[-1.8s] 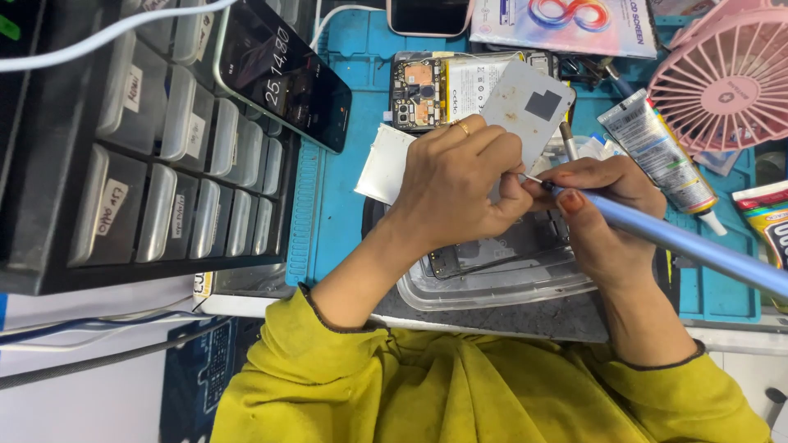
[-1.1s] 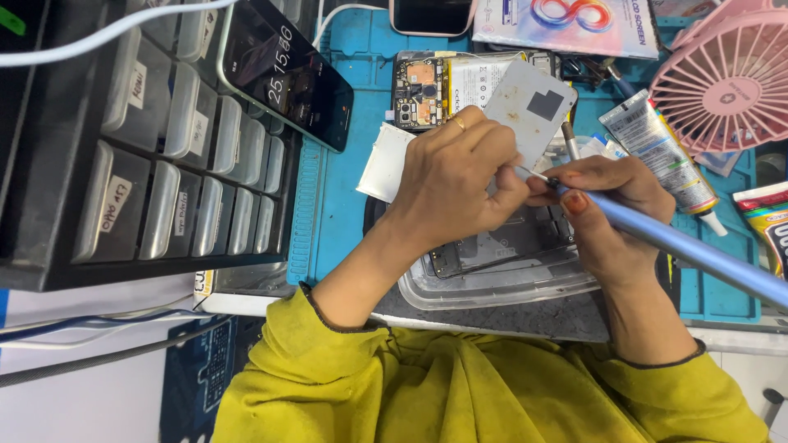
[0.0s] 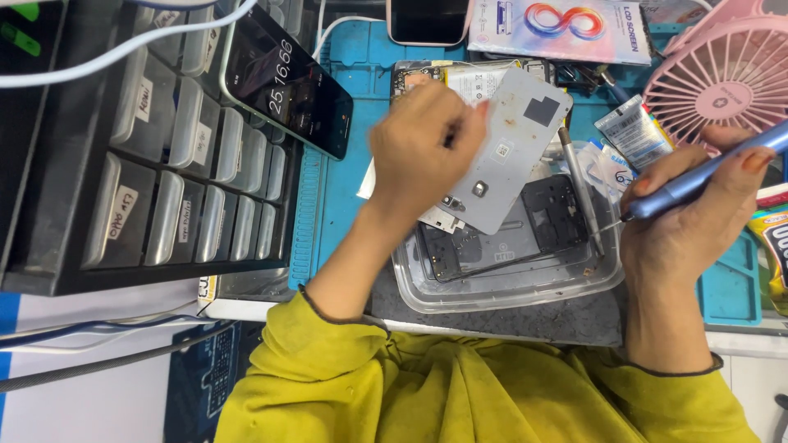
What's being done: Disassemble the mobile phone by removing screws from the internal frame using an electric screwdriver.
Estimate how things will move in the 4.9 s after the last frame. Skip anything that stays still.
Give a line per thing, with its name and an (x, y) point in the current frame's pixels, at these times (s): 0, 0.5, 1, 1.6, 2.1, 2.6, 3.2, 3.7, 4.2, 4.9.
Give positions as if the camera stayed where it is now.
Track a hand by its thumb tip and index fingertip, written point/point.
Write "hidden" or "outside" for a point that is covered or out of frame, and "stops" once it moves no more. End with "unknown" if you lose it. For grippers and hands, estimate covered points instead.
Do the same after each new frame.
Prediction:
blue electric screwdriver: (714, 170) (708, 167) (723, 148) (715, 206) (726, 195) (695, 225) (689, 225) (696, 221) (697, 222) (732, 210)
grey phone back cover: (502, 151) (502, 151) (510, 154) (534, 125) (540, 133) (523, 107) (524, 105) (522, 103) (519, 101) (512, 150)
left hand: (478, 102)/(456, 142) (445, 110)/(445, 121) (512, 182)/(464, 145) (508, 149)/(499, 131) (502, 149)/(498, 139) (487, 126)/(483, 107) (487, 126)/(483, 105) (487, 126)/(481, 107) (482, 123)/(478, 104) (477, 119)/(452, 160)
right hand: (757, 162)/(710, 136) (730, 166)/(705, 128) (736, 150)/(732, 96) outside/(691, 167) (754, 172)/(726, 179) (654, 190)/(639, 203) (644, 194)/(626, 205) (656, 184)/(640, 197) (657, 186)/(642, 197) (765, 198)/(711, 182)

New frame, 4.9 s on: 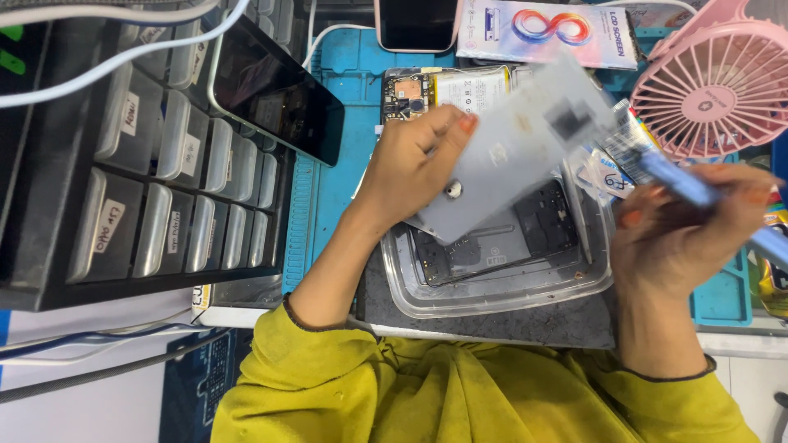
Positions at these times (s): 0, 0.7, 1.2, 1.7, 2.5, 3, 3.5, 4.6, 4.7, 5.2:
blue electric screwdriver: (720, 207) (592, 218) (607, 202) (614, 208) (764, 153) (680, 148) (695, 142) (688, 96) (686, 97) (672, 109)
grey phone back cover: (505, 150) (445, 161) (442, 164) (442, 164) (474, 220) (383, 199) stops
black phone internal frame: (495, 236) (495, 236) (494, 251) (495, 251) (563, 232) (478, 221) (539, 205) (436, 283) (433, 280) (427, 271)
left hand: (470, 120)/(446, 161) (441, 120)/(392, 146) (438, 120)/(392, 145) (433, 122)/(395, 146) (502, 163)/(501, 150) (497, 179)/(537, 232) (511, 168)/(525, 140) (487, 170)/(562, 213) (487, 174)/(567, 211) (492, 183)/(566, 221)
right hand: (751, 194)/(700, 179) (563, 210)/(570, 204) (574, 203)/(588, 186) (579, 210)/(591, 197) (673, 141)/(735, 127) (590, 143)/(677, 127) (600, 126)/(668, 91) (621, 110)/(604, 120) (624, 111)/(603, 121) (631, 121)/(615, 128)

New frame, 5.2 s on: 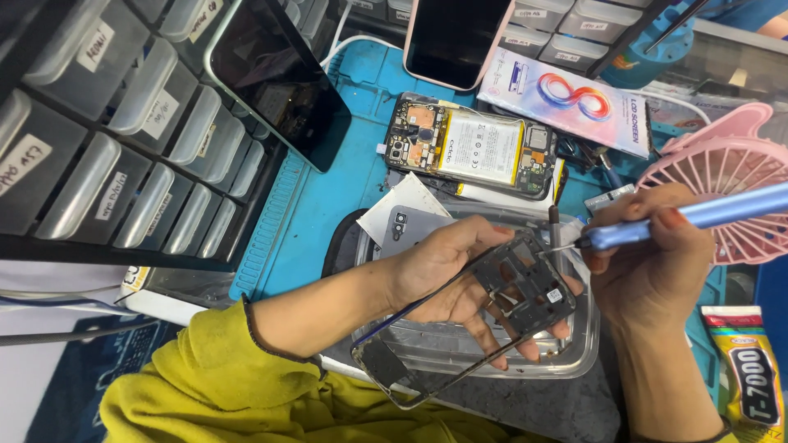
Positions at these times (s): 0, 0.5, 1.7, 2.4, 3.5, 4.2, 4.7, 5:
blue electric screwdriver: (696, 215) (697, 225) (677, 223) (682, 217) (680, 226) (683, 227) (679, 229) (682, 261)
black phone internal frame: (464, 319) (459, 318) (458, 303) (458, 306) (473, 264) (477, 270) stops
left hand: (510, 239)/(573, 294) (505, 236)/(573, 293) (495, 214)/(563, 270) (498, 217)/(563, 276) (442, 160)/(536, 188) (439, 167)/(537, 196) (444, 175)/(545, 208) (439, 173)/(531, 187)
right hand: (656, 216)/(637, 219) (670, 220)/(651, 219) (659, 217)/(637, 214) (665, 211)/(645, 215) (677, 213)/(655, 203) (668, 209)/(638, 204) (656, 209)/(622, 203) (637, 226)/(664, 223)

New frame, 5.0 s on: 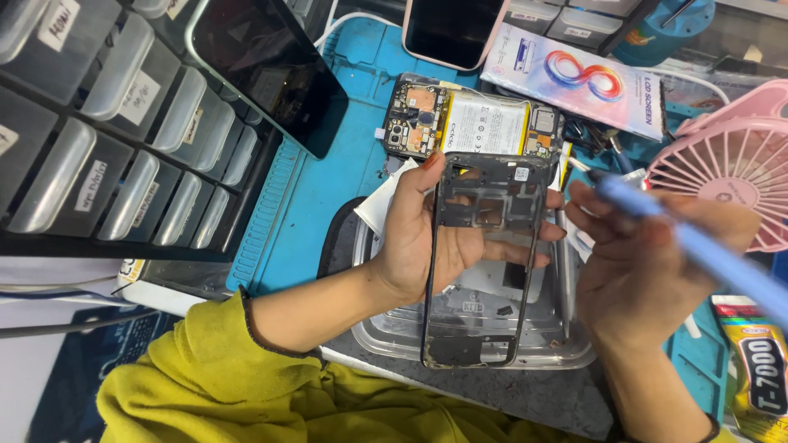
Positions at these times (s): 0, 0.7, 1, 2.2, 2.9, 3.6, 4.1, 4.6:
blue electric screwdriver: (702, 250) (550, 322) (546, 324) (569, 326) (583, 327) (587, 330) (581, 333) (578, 333)
black phone internal frame: (485, 261) (497, 265) (500, 267) (508, 264) (509, 265) (512, 272) stops
left hand: (442, 157)/(540, 171) (435, 176)/(512, 183) (439, 180)/(508, 189) (441, 185)/(534, 178) (443, 191)/(535, 172) (447, 189)/(536, 186) (448, 188)/(523, 183) (447, 186)/(521, 181)
right hand: (654, 212)/(682, 209) (510, 283)/(540, 267) (506, 282)/(530, 266) (532, 278)/(566, 272) (558, 279)/(582, 270) (566, 289)/(593, 279) (558, 296)/(585, 283) (556, 296)/(583, 285)

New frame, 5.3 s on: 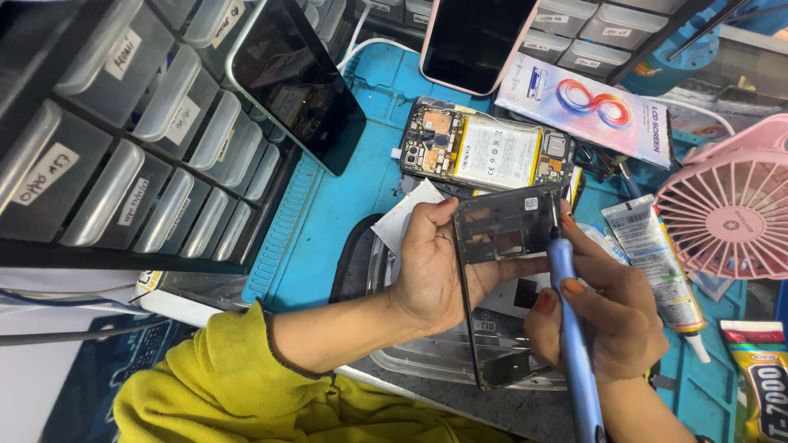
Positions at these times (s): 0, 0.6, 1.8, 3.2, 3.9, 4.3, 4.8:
left hand: (453, 198)/(529, 202) (459, 192)/(537, 186) (459, 186)/(545, 196) (456, 185)/(532, 188) (458, 184)/(543, 194) stops

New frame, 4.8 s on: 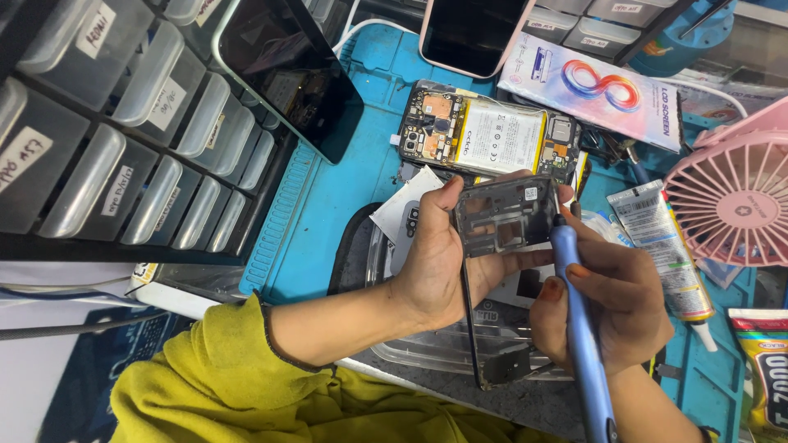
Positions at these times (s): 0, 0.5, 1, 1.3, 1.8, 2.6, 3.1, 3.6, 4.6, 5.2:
blue electric screwdriver: (582, 335) (575, 333) (575, 335) (577, 334) (699, 271) (704, 256) (705, 270) (703, 229) (685, 259) (708, 297)
black phone internal frame: (515, 281) (512, 281) (515, 281) (515, 282) (515, 290) (516, 293) (501, 296) (494, 333) (469, 386) (466, 405)
left hand: (460, 174)/(548, 185) (456, 174)/(538, 183) (462, 176)/(546, 187) (461, 176)/(541, 188) (474, 171)/(556, 189) (496, 194)/(571, 211) (487, 181)/(556, 210) (515, 212)/(537, 220) (558, 297)/(575, 316) (565, 334)/(560, 366)
right hand: (557, 287)/(577, 278) (545, 288)/(570, 279) (545, 288)/(569, 281) (545, 289)/(568, 279) (674, 242)/(684, 223) (694, 227)/(691, 244) (783, 241)/(730, 240) (757, 202)/(704, 159) (756, 241)/(713, 226) (754, 291)/(685, 301)

